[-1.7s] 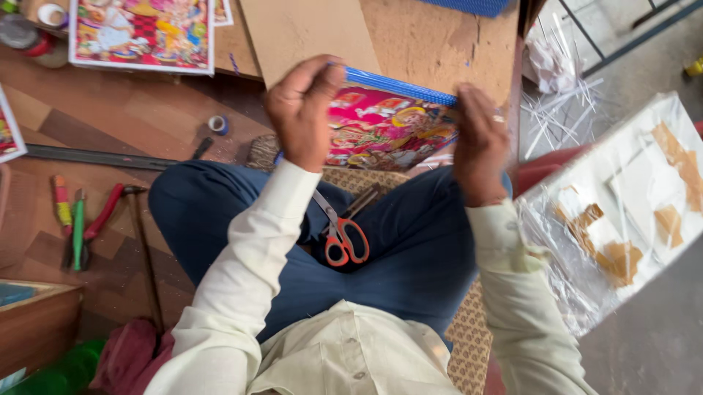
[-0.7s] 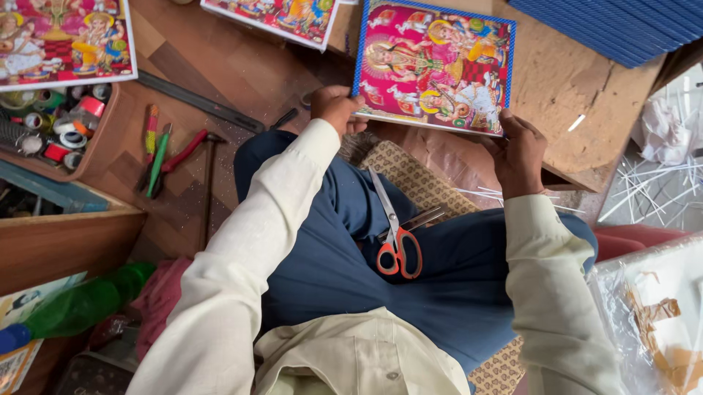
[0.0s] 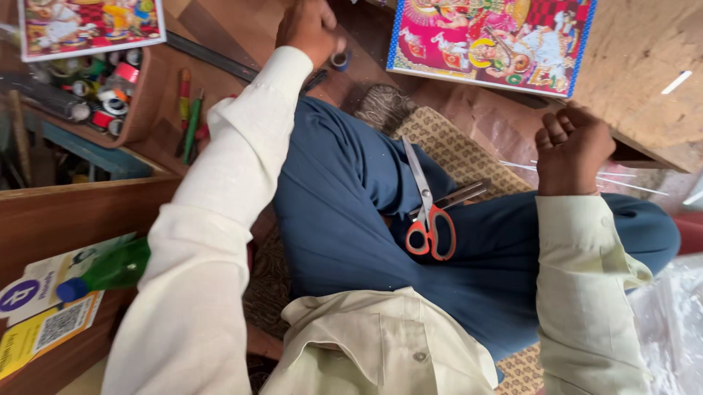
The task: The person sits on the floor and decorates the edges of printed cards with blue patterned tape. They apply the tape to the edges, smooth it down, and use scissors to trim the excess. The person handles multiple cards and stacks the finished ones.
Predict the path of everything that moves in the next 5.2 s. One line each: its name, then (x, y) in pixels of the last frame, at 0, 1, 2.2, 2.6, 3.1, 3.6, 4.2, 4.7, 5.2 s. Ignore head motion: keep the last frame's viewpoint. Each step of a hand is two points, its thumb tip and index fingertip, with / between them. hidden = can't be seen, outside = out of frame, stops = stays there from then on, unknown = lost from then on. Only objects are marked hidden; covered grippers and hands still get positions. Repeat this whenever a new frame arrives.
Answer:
blue dotted tape roll: (341, 59) (439, 125) (430, 135) (431, 128) (388, 105) (380, 95) stops
strip of blue dotted tape: hidden hidden (496, 124) (490, 119) (437, 107) (429, 92) (433, 96) stops
left hand: (343, 44)/(329, 32) (427, 144)/(428, 129) (446, 152)/(424, 144) (446, 134)/(429, 134) (402, 98)/(394, 95) (394, 90)/(385, 86) (402, 86)/(397, 82) stops
right hand: (574, 109)/(571, 108) (455, 141)/(453, 120) (544, 106)/(549, 112) (539, 107)/(538, 113) (480, 107)/(477, 112) (469, 87)/(464, 99) (476, 92)/(471, 105) stops

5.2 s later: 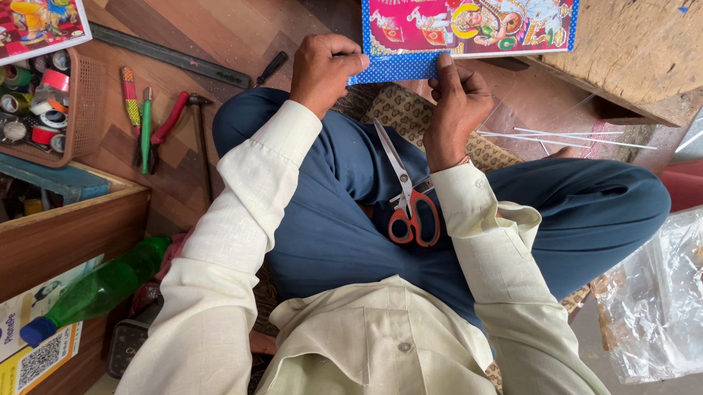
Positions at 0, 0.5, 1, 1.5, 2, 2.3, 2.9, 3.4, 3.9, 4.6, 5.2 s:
deity card with blue taped border: (470, 11) (470, 11) (470, 11) (470, 11) (470, 11) (470, 11) (470, 11) (470, 11) (470, 11) (470, 11) outside
blue dotted tape roll: (350, 75) (351, 73) (355, 74) (372, 72) (372, 75) (368, 76) (370, 75) (371, 74) (326, 16) (423, 92) hidden
strip of blue dotted tape: (404, 67) (404, 65) (405, 66) (423, 62) (423, 62) (424, 61) (426, 63) (427, 62) (426, 61) (426, 61) (402, 56)
orange-handled scissors: (408, 195) (408, 195) (408, 195) (408, 195) (409, 190) (400, 203) (388, 138) (389, 141) (402, 174) (395, 155) (395, 155)
left hand: (366, 58)/(362, 57) (367, 57)/(364, 60) (369, 59)/(366, 59) (385, 57)/(381, 57) (378, 57)/(382, 56) (373, 55)/(377, 54) (374, 54)/(377, 56) (374, 54)/(374, 60) (337, 26)/(329, 6) (421, 110)/(421, 43) (374, 17)/(364, 17)
right hand: (448, 57)/(443, 72) (410, 49)/(461, 50) (450, 48)/(459, 49) (445, 99)/(450, 92) (399, 226)/(414, 193) (400, 203)/(391, 205) (379, 149)/(375, 141) (376, 155)/(378, 137) (401, 196)/(407, 169) (422, 126)/(424, 111) (481, 113)/(479, 100)

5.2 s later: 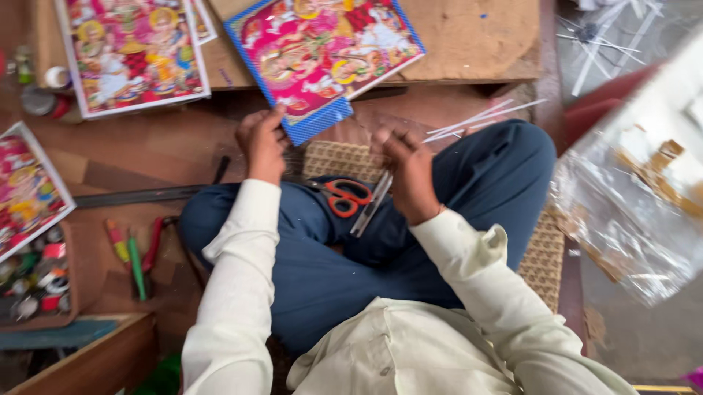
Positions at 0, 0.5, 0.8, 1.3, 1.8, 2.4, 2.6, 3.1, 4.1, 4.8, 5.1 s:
deity card with blue taped border: (324, 49) (387, 50) (410, 31) (308, 40) (280, 33) (293, 25) (296, 26) (292, 39) (289, 27) (305, 48) (316, 74)
strip of blue dotted tape: (319, 121) (441, 100) (466, 68) outside outside outside outside outside outside (215, 30) (238, 87)
left hand: (279, 105)/(274, 107) (384, 118)/(387, 122) (381, 110)/(360, 58) (254, 29)/(226, 15) outside outside outside outside outside (212, 26)/(227, 29) (245, 88)/(260, 91)
right hand: (382, 134)/(379, 126) (398, 113)/(393, 119) (437, 115)/(442, 98) (379, 1)/outside outside outside outside outside (371, 11)/outside (394, 83)/(386, 87) (404, 86)/(398, 94)

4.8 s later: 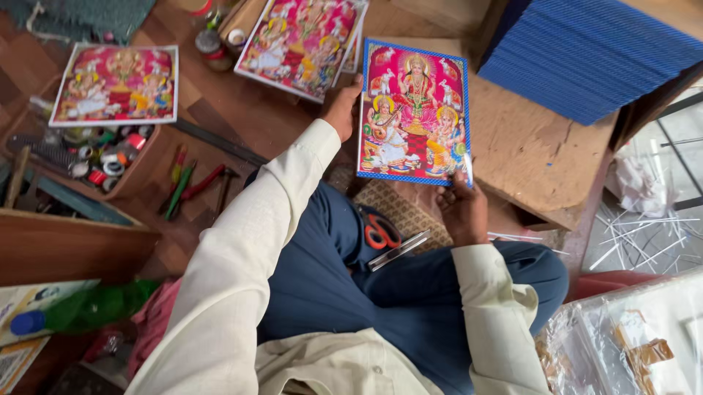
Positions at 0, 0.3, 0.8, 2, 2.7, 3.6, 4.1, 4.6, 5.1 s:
deity card with blue taped border: (414, 113) (406, 134) (407, 127) (417, 122) stops
strip of blue dotted tape: (366, 68) (347, 110) (345, 108) (364, 147) stops
white-bordered deity print: (116, 84) (116, 84) (116, 84) (116, 84) (139, 95) (81, 47) outside outside outside
left hand: (365, 65)/(370, 72) (351, 115)/(358, 123) (368, 125)/(365, 134) (354, 187)/(339, 164) (136, 95)/(118, 99) (72, 66)/(54, 62) outside outside (170, 168)/(128, 152)
right hand: (462, 173)/(453, 172) (465, 180)/(457, 184) (437, 181)/(434, 180) (487, 182)/(486, 184) (428, 190)/(429, 196) (432, 183)/(435, 186) (424, 186)/(425, 188) (421, 191)/(422, 194) (414, 198)/(414, 198)

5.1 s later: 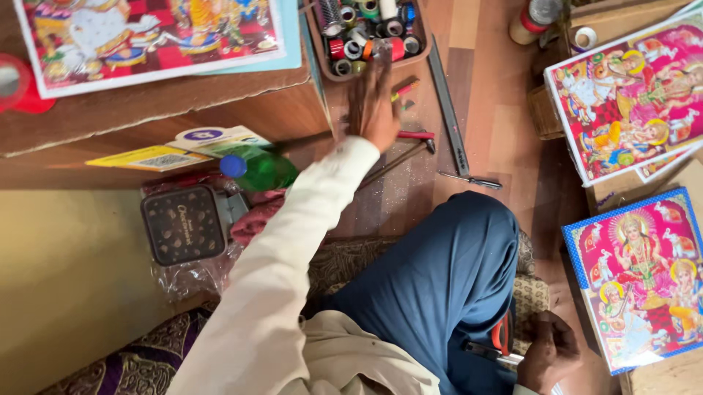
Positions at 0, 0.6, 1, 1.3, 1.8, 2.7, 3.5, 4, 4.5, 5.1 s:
brown plastic basket of tape rolls: (368, 27) (384, 91) (398, 97) stops
blue dotted tape roll: hidden hidden hidden hidden (344, 93) (344, 93) hidden hidden (599, 335) (609, 393)
long dotted tape tube with yellow Ankit label: (328, 15) (328, 15) (328, 15) (342, 68) (383, 80) stops
left hand: (396, 97)/(386, 56) (398, 160)/(394, 132) (369, 135)/(367, 103) (372, 110)/(351, 71) (405, 125)/(414, 111) (376, 100)/(382, 68) (350, 80)/(344, 63) (342, 86)/(337, 75) (586, 345)/(607, 341) outside
right hand: (545, 317)/(543, 314) (546, 316)/(543, 313) (544, 315)/(542, 313) (543, 314)/(542, 311) (544, 312)/(542, 311) (543, 310)/(542, 309) (535, 307)/(536, 305) (530, 306)/(529, 304) (598, 362)/(611, 344) outside

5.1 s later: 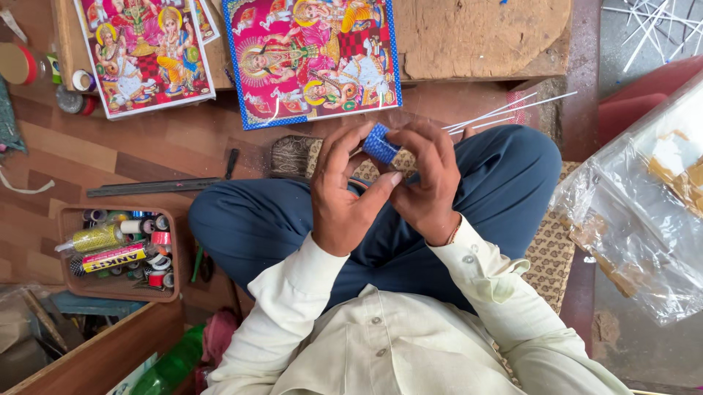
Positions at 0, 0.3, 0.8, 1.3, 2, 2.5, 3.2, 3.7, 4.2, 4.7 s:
blue dotted tape roll: (380, 144) (382, 145) (382, 169) (374, 170) (371, 171) (367, 170) (367, 174) (367, 171) (372, 177) (364, 169)
left hand: (388, 175)/(368, 127) (386, 167)/(374, 125) (378, 187)/(373, 146) (356, 170)/(355, 156) (356, 171)/(356, 158) (354, 170)/(359, 163) (355, 171)/(353, 162) (352, 169)/(347, 161) (347, 180)/(347, 166) (351, 168)/(347, 160)
right hand: (384, 160)/(400, 131) (411, 157)/(415, 121) (389, 162)/(389, 150) (383, 176)/(385, 171) (385, 179)/(380, 177) (378, 183)/(374, 175) (373, 192)/(372, 176) (378, 186)/(382, 192) (380, 190)/(383, 194) (377, 183)/(374, 186)

